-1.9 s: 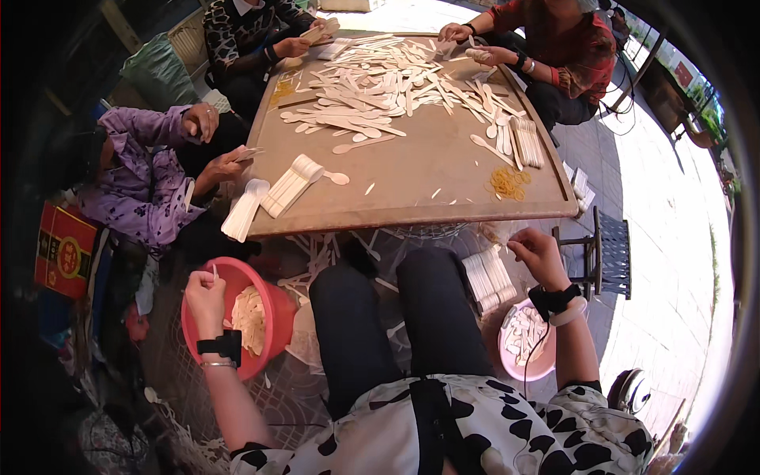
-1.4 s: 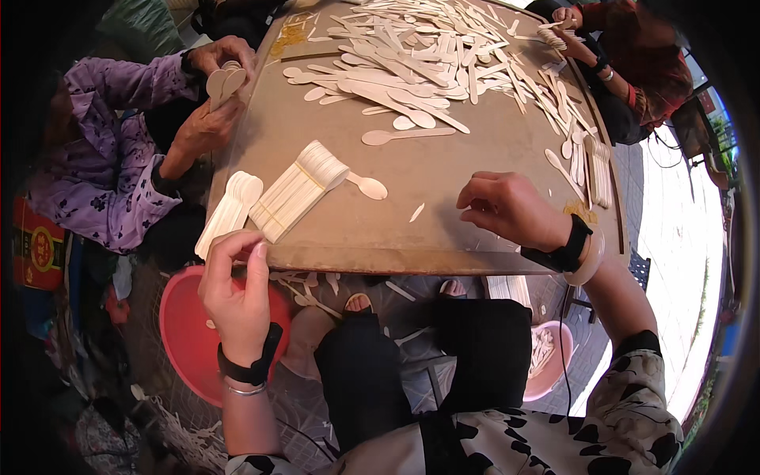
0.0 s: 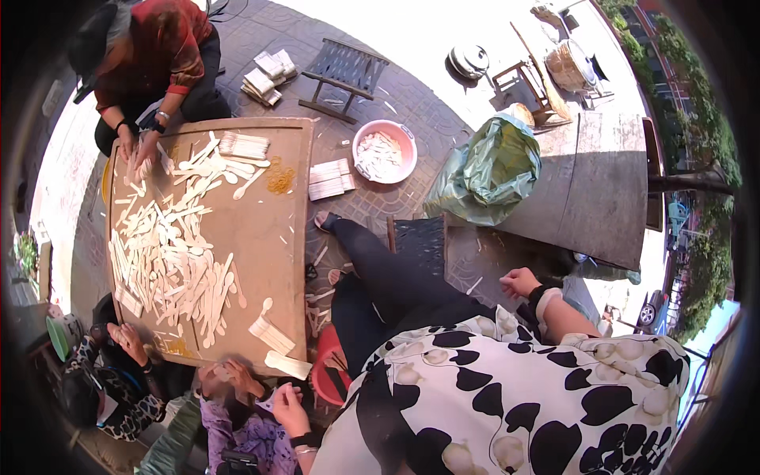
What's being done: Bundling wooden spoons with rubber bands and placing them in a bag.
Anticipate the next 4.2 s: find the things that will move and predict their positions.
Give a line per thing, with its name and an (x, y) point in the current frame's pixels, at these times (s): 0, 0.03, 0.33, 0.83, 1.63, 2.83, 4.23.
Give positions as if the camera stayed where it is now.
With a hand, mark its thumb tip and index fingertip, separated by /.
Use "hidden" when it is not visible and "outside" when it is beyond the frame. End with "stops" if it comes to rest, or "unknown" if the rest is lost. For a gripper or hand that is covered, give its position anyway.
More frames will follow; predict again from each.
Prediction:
left hand: (294, 387)/(297, 385) (280, 386)/(284, 384) (231, 333)/(234, 329) (377, 95)/(377, 93) (427, 29)/(420, 29) (496, 116)/(491, 115) (476, 129)/(475, 129)
right hand: (500, 277)/(501, 282) (496, 288)/(498, 293) (492, 298)/(490, 303) (477, 305)/(472, 312) (477, 193)/(470, 197) (490, 164)/(486, 166) (482, 159)/(481, 165)

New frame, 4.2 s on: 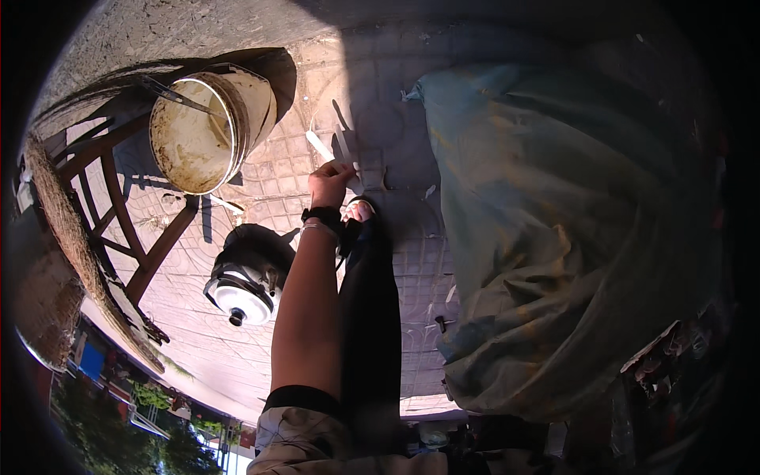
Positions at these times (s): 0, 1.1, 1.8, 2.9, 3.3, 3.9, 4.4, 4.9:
green woven sack: (558, 237) (661, 302) (620, 222) (546, 162) (523, 160) (519, 181) (513, 199) (525, 216)
single wooden spoon: (346, 152) (585, 368) hidden hidden hidden hidden hidden hidden
single wooden spoon: (322, 148) (594, 413) hidden hidden hidden hidden hidden hidden
left hand: (349, 171)/(346, 171) (574, 425)/(561, 418) (522, 75)/(510, 47) (515, 155)/(509, 144) (519, 149)/(514, 133) (501, 136)/(492, 120) (447, 179)/(437, 163) (464, 180)/(453, 159)
right hand: (579, 300)/(585, 285) (553, 392)/(547, 381) (574, 188)/(571, 153) (567, 181)/(572, 166) (574, 195)/(578, 184) (563, 191)/(566, 182) (554, 190)/(557, 184) (554, 188)/(551, 181)

